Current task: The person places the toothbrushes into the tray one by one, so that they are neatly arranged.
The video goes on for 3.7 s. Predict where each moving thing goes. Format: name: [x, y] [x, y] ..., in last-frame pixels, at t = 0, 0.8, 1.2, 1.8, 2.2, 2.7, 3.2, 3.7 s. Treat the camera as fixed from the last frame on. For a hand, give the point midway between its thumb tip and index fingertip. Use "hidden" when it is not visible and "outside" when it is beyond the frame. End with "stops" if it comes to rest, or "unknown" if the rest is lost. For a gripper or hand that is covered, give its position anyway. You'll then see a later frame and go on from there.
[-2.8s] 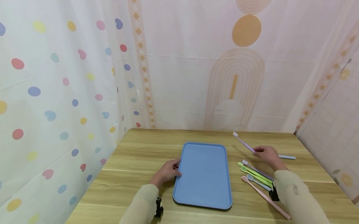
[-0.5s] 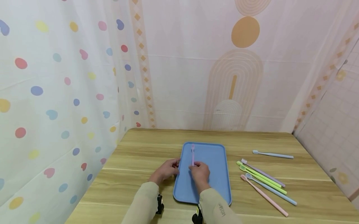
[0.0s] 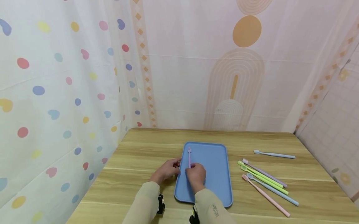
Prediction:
right hand: [180, 167] [179, 168] [179, 167] [184, 164] [191, 160] [206, 156] [225, 152] [243, 153]

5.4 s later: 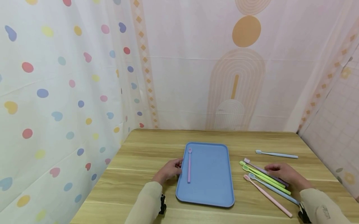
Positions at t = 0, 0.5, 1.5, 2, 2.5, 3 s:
purple toothbrush: [266, 172] [266, 171] [263, 157] [253, 150] [241, 150] [230, 152]
right hand: [257, 169] [256, 169] [253, 157] [243, 150] [232, 150] [221, 152]

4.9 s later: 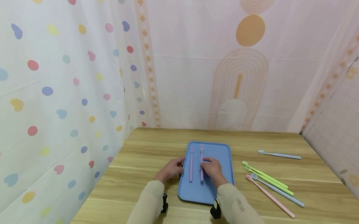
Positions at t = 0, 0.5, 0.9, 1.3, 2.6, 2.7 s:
right hand: [194, 162] [190, 163] [189, 164] [188, 166] [197, 153] [201, 151]

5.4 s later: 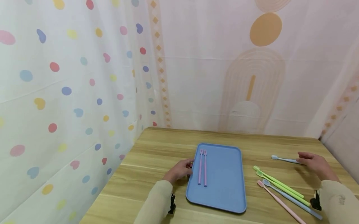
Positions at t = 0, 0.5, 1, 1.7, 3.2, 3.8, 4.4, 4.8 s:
light blue toothbrush: [295, 161] [294, 161] [296, 164] [298, 168] [291, 154] [273, 152] [249, 155] [238, 157]
right hand: [288, 154] [287, 155] [285, 159] [284, 166] [277, 151] [261, 150] [237, 149] [228, 153]

